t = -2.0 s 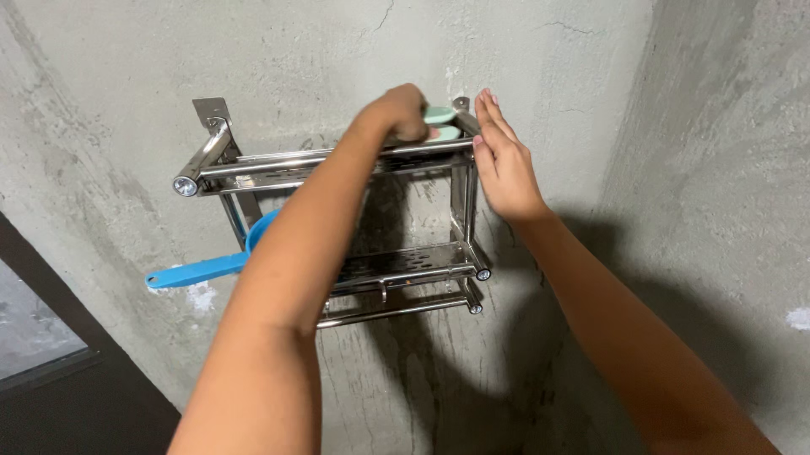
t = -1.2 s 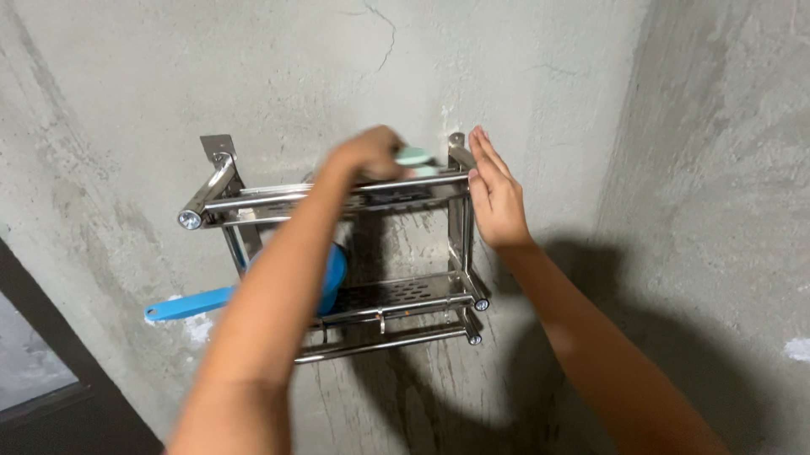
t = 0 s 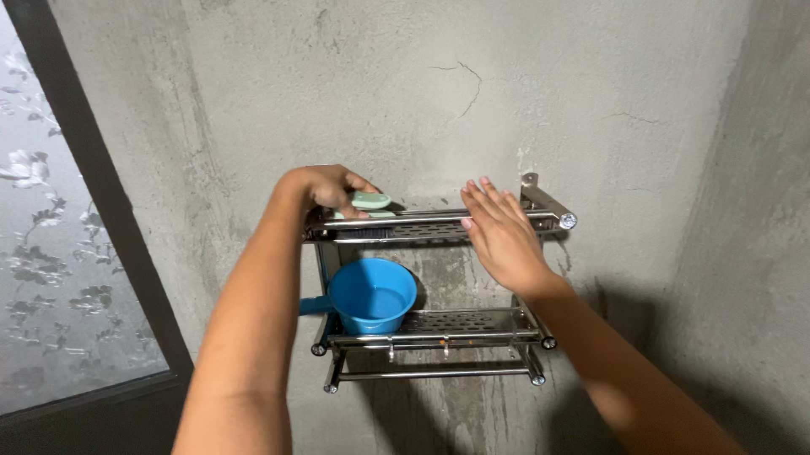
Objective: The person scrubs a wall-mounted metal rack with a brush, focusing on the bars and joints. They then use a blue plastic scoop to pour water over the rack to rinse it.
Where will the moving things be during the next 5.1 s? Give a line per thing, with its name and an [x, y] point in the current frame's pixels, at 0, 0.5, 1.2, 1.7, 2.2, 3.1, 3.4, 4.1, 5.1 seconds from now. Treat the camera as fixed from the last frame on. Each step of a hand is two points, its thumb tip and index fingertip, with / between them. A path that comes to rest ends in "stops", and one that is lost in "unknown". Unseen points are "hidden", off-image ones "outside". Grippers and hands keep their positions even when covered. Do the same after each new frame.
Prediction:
mint green scrub brush: [357, 207] [367, 211] [384, 207] [404, 208] [432, 208] [407, 204] [487, 202] [482, 200] [400, 207]
left hand: [366, 223]/[383, 200] [375, 228]/[387, 204] [386, 220]/[388, 196] [400, 221]/[408, 199] [428, 224]/[444, 201] [410, 218]/[412, 195] [486, 213]/[479, 199] [488, 213]/[469, 204] [413, 223]/[420, 200]
right hand: [464, 220]/[464, 189] [434, 220]/[444, 184] [436, 217]/[446, 184] [436, 219]/[443, 185] [523, 196]/[528, 178] [549, 209]/[528, 176] stops

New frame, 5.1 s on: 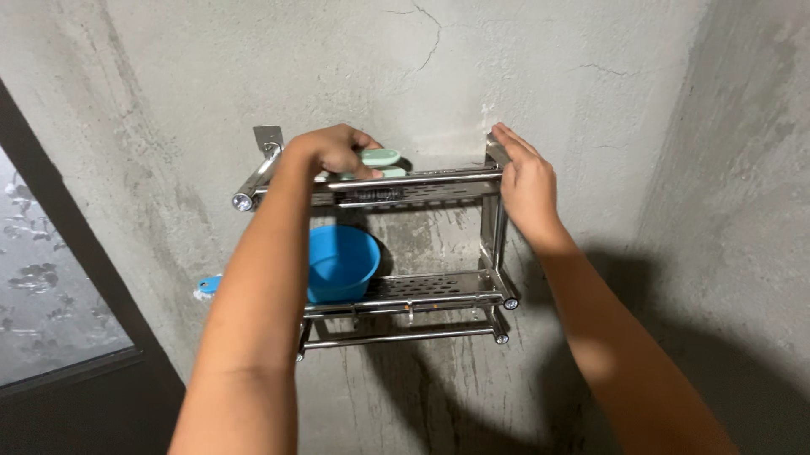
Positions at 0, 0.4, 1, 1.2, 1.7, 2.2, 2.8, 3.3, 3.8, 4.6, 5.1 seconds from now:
mint green scrub brush: [367, 166] [428, 164] [429, 165] [376, 166] [433, 163] [441, 160] [441, 157] [382, 161] [331, 161] [386, 162] [423, 157]
left hand: [381, 183]/[388, 158] [433, 179]/[443, 157] [423, 180]/[446, 156] [388, 187]/[413, 162] [445, 180]/[459, 159] [456, 178]/[464, 155] [458, 173]/[458, 148] [404, 177]/[408, 151] [353, 176]/[352, 147] [384, 177]/[380, 154] [408, 169]/[406, 148]

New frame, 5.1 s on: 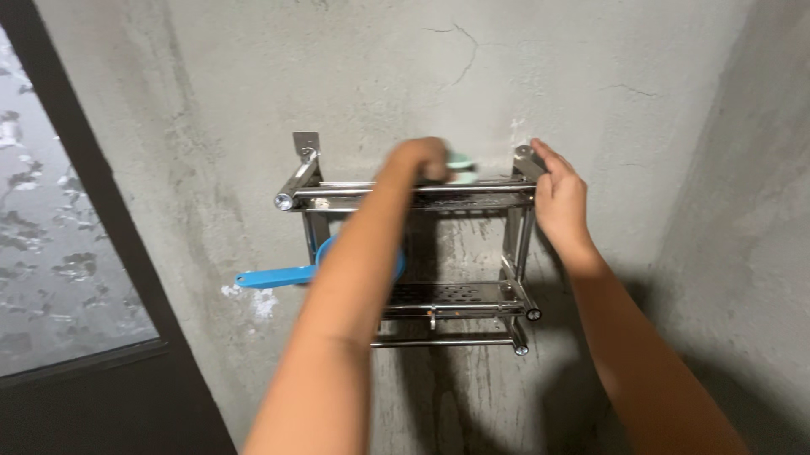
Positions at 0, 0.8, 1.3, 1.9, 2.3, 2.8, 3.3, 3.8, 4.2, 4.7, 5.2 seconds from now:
mint green scrub brush: [448, 169] [463, 170] [373, 176] [389, 177] [485, 171] [404, 150] [506, 194] [486, 197] [413, 201] [498, 204] [483, 194]
left hand: [433, 180]/[431, 160] [466, 185]/[462, 170] [384, 195]/[392, 172] [395, 194]/[403, 174] [486, 188]/[486, 166] [414, 171]/[403, 135] [503, 200]/[517, 172] [477, 204]/[491, 175] [407, 221]/[417, 186] [497, 220]/[479, 191] [484, 211]/[459, 189]
right hand: [550, 176]/[536, 142] [553, 176]/[538, 142] [555, 175]/[537, 143] [553, 178]/[537, 145] [552, 175]/[538, 140] [549, 177]/[535, 143] [547, 175]/[532, 144] [543, 180]/[529, 151] [549, 177]/[533, 152] [545, 170]/[527, 178] [521, 188]/[517, 182]

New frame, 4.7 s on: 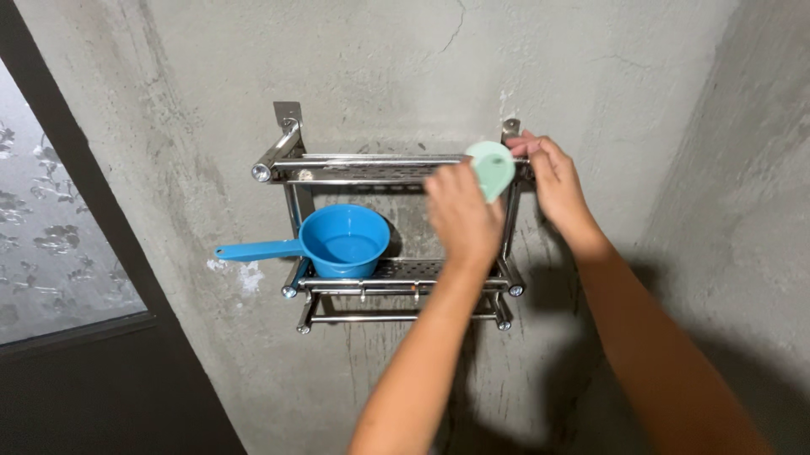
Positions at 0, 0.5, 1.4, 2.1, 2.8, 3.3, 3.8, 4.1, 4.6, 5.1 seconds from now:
mint green scrub brush: [482, 178] [467, 168] [310, 182] [354, 190] [344, 182] [465, 182] [538, 185] [511, 173] [513, 120] [505, 123]
left hand: [481, 195]/[464, 165] [469, 186]/[443, 162] [336, 189]/[296, 178] [360, 203]/[327, 182] [368, 181]/[330, 178] [478, 197]/[452, 173] [536, 203]/[528, 164] [510, 201]/[504, 145] [532, 132]/[527, 99] [520, 128]/[512, 97]
right hand: [532, 144]/[514, 152] [507, 162]/[503, 156] [390, 163]/[412, 162] [388, 145]/[414, 171] [414, 167]/[401, 151] [567, 151]/[539, 141] [550, 159]/[528, 148] [533, 177]/[526, 145] [531, 170]/[548, 156] [526, 173]/[543, 164]

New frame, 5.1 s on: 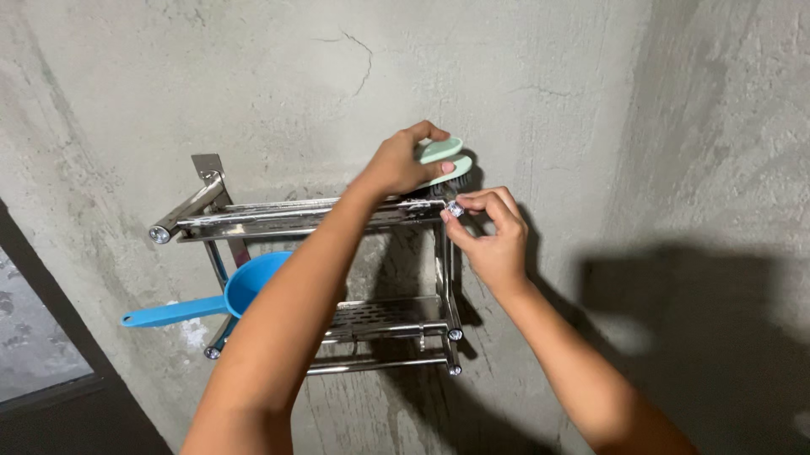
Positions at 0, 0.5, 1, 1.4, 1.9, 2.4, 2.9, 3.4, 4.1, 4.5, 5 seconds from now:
mint green scrub brush: [433, 163] [417, 169] [429, 154] [435, 152] [340, 190] [391, 186] [376, 186] [326, 187] [325, 189] [275, 182] [218, 184]
left hand: [446, 167]/[438, 137] [435, 175]/[430, 147] [437, 169]/[434, 134] [438, 149]/[451, 133] [351, 209]/[365, 177] [399, 201]/[404, 176] [382, 207]/[388, 176] [335, 207]/[342, 174] [328, 206]/[337, 178] [284, 196]/[277, 162] [227, 195]/[222, 159]
right hand: [448, 215]/[462, 205] [446, 215]/[465, 212] [447, 213]/[468, 210] [447, 214]/[468, 210] [448, 213]/[469, 208] [451, 207]/[470, 204] [454, 209]/[473, 206] [450, 209]/[471, 208] [456, 207]/[476, 204] [443, 204]/[442, 195] [258, 218]/[273, 216]

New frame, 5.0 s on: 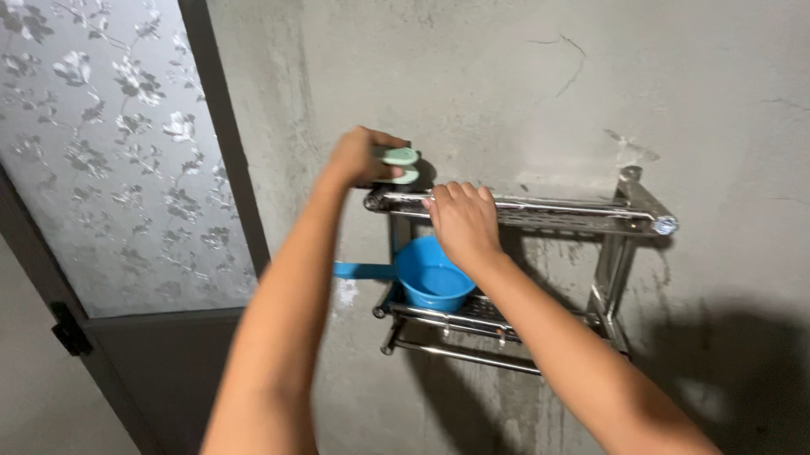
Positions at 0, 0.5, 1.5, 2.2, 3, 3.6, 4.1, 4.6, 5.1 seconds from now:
mint green scrub brush: [392, 166] [393, 156] [339, 162] [413, 171] [447, 253] [497, 242] [490, 243] [495, 247] [449, 243]
left hand: [398, 177]/[400, 144] [388, 166]/[387, 133] [346, 176]/[335, 141] [407, 169]/[417, 163] [433, 256]/[445, 248] [480, 228]/[492, 223] [477, 230]/[485, 229] [485, 235]/[492, 236] [435, 230]/[447, 235]
right hand: [427, 201]/[438, 202] [421, 201]/[441, 202] [416, 200]/[439, 200] [418, 206]/[436, 203] [494, 247]/[482, 221] [506, 240]/[497, 214] [506, 240]/[505, 214] [511, 238]/[504, 215] [504, 236]/[501, 213]

